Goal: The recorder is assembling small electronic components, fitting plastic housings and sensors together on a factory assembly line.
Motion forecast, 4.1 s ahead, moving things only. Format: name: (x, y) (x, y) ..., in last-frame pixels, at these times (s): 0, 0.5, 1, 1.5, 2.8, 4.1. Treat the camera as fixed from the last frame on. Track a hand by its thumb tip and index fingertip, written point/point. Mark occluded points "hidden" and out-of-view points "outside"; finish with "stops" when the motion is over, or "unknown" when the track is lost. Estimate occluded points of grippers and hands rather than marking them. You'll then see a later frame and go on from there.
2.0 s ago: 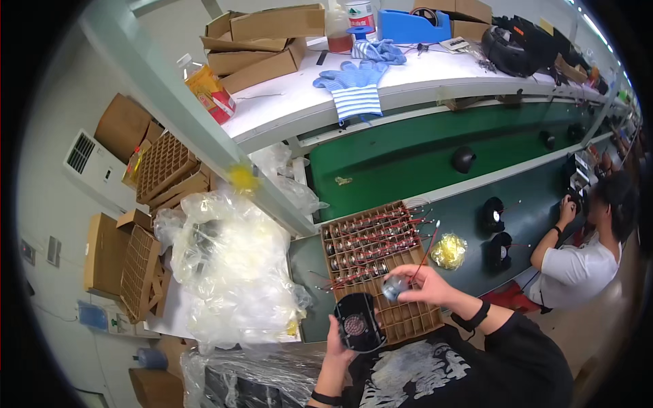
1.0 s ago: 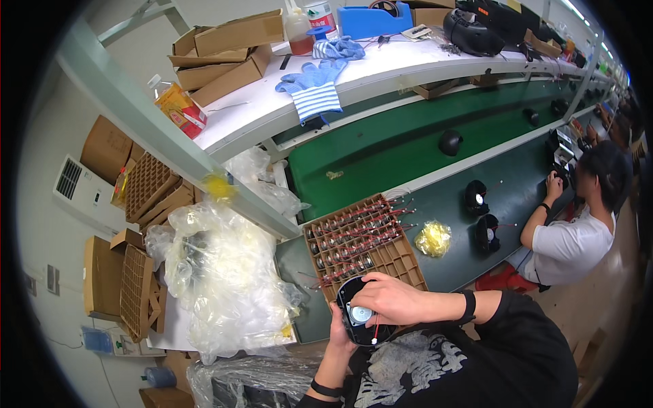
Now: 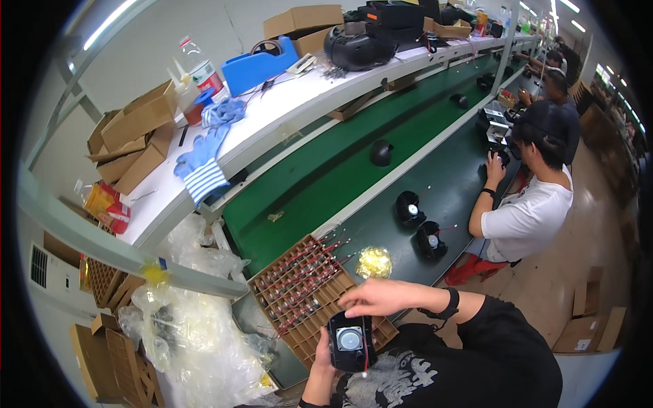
black housing half with grille: (351, 342) (434, 205) (441, 208) stops
small speaker with red wire: (350, 339) (432, 203) (443, 206) stops
clear plastic bag: (194, 342) (194, 342) (194, 342) (187, 354) (184, 322) (186, 342)
left hand: (319, 325)/(357, 314) (274, 331)/(282, 324) (246, 376)/(241, 376) (199, 368)/(180, 370) (174, 321)/(167, 319) (300, 360)/(283, 348)
right hand: (349, 314)/(344, 305) (453, 211)/(453, 203) (462, 218)/(462, 214) (472, 213)/(472, 213) (396, 288)/(399, 287) (312, 362)/(311, 356)

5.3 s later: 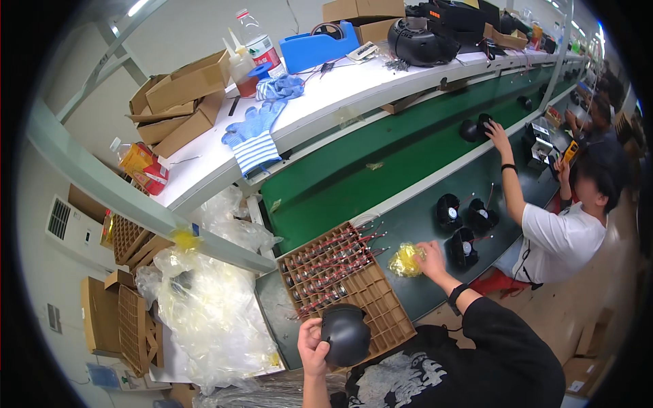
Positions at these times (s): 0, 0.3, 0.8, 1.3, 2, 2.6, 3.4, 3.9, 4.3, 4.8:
black housing half with grille: (345, 349) (345, 352) (348, 354) (359, 350) (353, 341) (322, 342) hidden hidden (315, 355) (326, 361)
black domed housing cover: (345, 329) (344, 334) (365, 333) (379, 335) (382, 207) (398, 169) stops
left hand: (326, 342)/(315, 318) (326, 344)/(318, 319) (330, 341)/(328, 320) (320, 316)/(341, 309) (311, 327)/(326, 333) (288, 336)/(301, 335) (284, 297)/(295, 297) (254, 340)/(262, 333) (282, 364)/(295, 368) (284, 372)/(307, 350)
right hand: (415, 256)/(418, 247) (422, 257)/(430, 242) (385, 253)/(397, 236) (375, 346)/(343, 310) (397, 198)/(387, 200) (361, 226)/(356, 222) (363, 320)/(358, 318) (398, 264)/(404, 258) (393, 266)/(389, 240) (325, 361)/(315, 340)

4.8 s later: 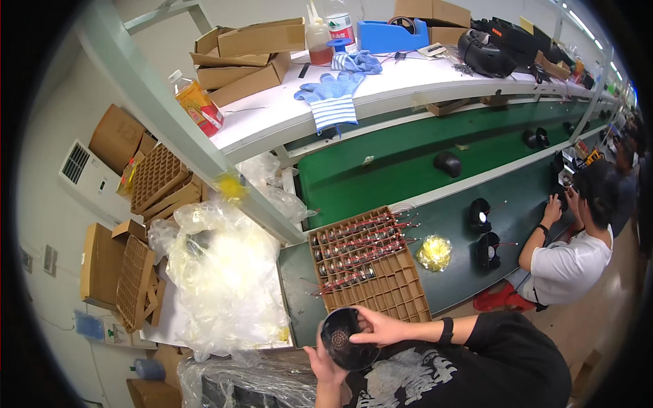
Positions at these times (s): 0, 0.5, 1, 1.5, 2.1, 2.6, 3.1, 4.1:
black housing half with grille: (349, 339) (333, 353) (328, 352) (330, 340) (369, 314) (373, 315) (376, 317) (410, 291)
small speaker with red wire: (369, 272) (371, 272) (364, 272) (397, 264) (379, 310) (372, 316) (376, 316) (406, 291)
left hand: (303, 345)/(329, 325) (308, 357)/(333, 340) (306, 355)/(331, 339) (305, 341)/(334, 325) (338, 305)/(365, 298) (340, 307)/(365, 302) (343, 308)/(369, 303) (363, 296)/(387, 295)
right hand: (351, 337)/(342, 315) (374, 272)/(374, 268) (371, 271)/(371, 265) (398, 262)/(397, 258) (383, 323)/(370, 301) (379, 325)/(366, 308) (378, 328)/(367, 309) (418, 272)/(413, 270)

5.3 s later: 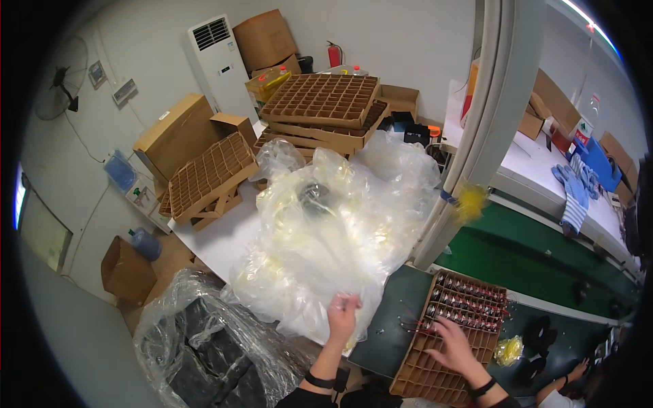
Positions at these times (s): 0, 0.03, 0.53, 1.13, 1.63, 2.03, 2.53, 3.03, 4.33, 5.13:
clear plastic bag: (311, 255) (312, 258) (317, 283) (302, 298) (297, 315) (313, 304) (306, 307) (317, 305) (317, 303) (347, 278)
black housing half with grille: (314, 196) (314, 196) (314, 196) (314, 196) (315, 268) (349, 295) (328, 329) (321, 329) (312, 376) (454, 360)
black domed housing cover: hidden hidden hidden hidden (322, 279) (345, 306) (321, 341) hidden (304, 388) (416, 373)
left hand: (354, 295)/(355, 300) (360, 302)/(360, 307) (372, 346)/(373, 336) (337, 296)/(333, 289) (322, 268)/(314, 263) (360, 307)/(349, 292) (325, 330)/(317, 317) (328, 330)/(317, 316) (282, 363)/(290, 359) (414, 379)/(405, 359)
right hand: (430, 351)/(441, 321) (417, 352)/(430, 318) (381, 342)/(377, 339) (353, 391)/(345, 386) (368, 379)/(351, 362) (371, 294)/(374, 288) (388, 271)/(383, 273) (375, 267)/(368, 270) (373, 321)/(379, 312) (447, 369)/(450, 359)

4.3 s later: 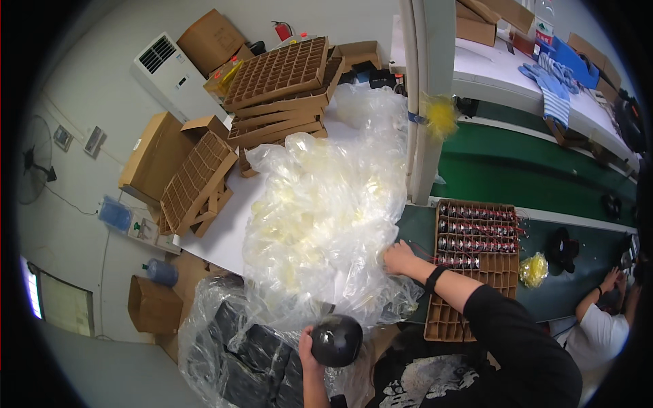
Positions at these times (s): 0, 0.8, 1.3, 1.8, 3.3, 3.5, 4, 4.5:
clear plastic bag: (326, 265) (334, 230) stops
black housing half with grille: (337, 339) (454, 286) (489, 279) (502, 290) (492, 309) (516, 259) (503, 264) (494, 275)
black domed housing cover: (337, 355) (478, 301) (526, 294) (533, 300) (522, 328) (515, 302) (507, 307) (516, 294)
left hand: (308, 335)/(316, 328) (438, 316)/(423, 297) (469, 308)/(460, 287) (494, 283)/(489, 266) (470, 285)/(476, 283) (448, 278)/(465, 285) (434, 282)/(445, 295) (453, 267)/(464, 277)
right hand: (387, 269)/(391, 259) (468, 298)/(469, 285) (498, 294)/(502, 287) (512, 332)/(513, 330) (506, 319)/(500, 280) (531, 248)/(513, 244) (504, 269)/(506, 251) (515, 284)/(513, 280)

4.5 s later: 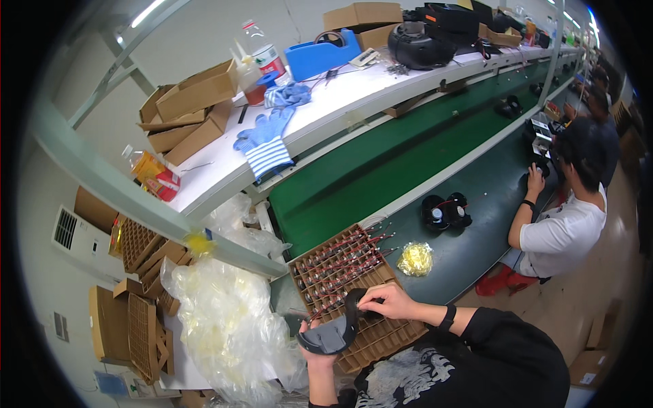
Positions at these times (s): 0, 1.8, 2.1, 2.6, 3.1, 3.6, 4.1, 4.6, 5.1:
black housing half with grille: (358, 302) (358, 302) (359, 301) (352, 316) (315, 361) (316, 375) (321, 373) (322, 367) hidden
black domed housing cover: (329, 336) (381, 171) (373, 184) stops
left hand: (302, 322)/(313, 327) (319, 364)/(326, 355) (315, 348)/(322, 342) (316, 342)/(320, 323) (296, 379)/(324, 348) (300, 388)/(317, 362) (305, 386)/(325, 361) (305, 379)/(324, 354) unknown
right hand: (364, 308)/(361, 306) (383, 186)/(393, 168) (371, 312)/(350, 279) (367, 304)/(353, 315) (355, 333)/(357, 335) (348, 295)/(349, 290) (334, 296)/(339, 292) (349, 285)/(341, 278) (354, 295)/(351, 289)

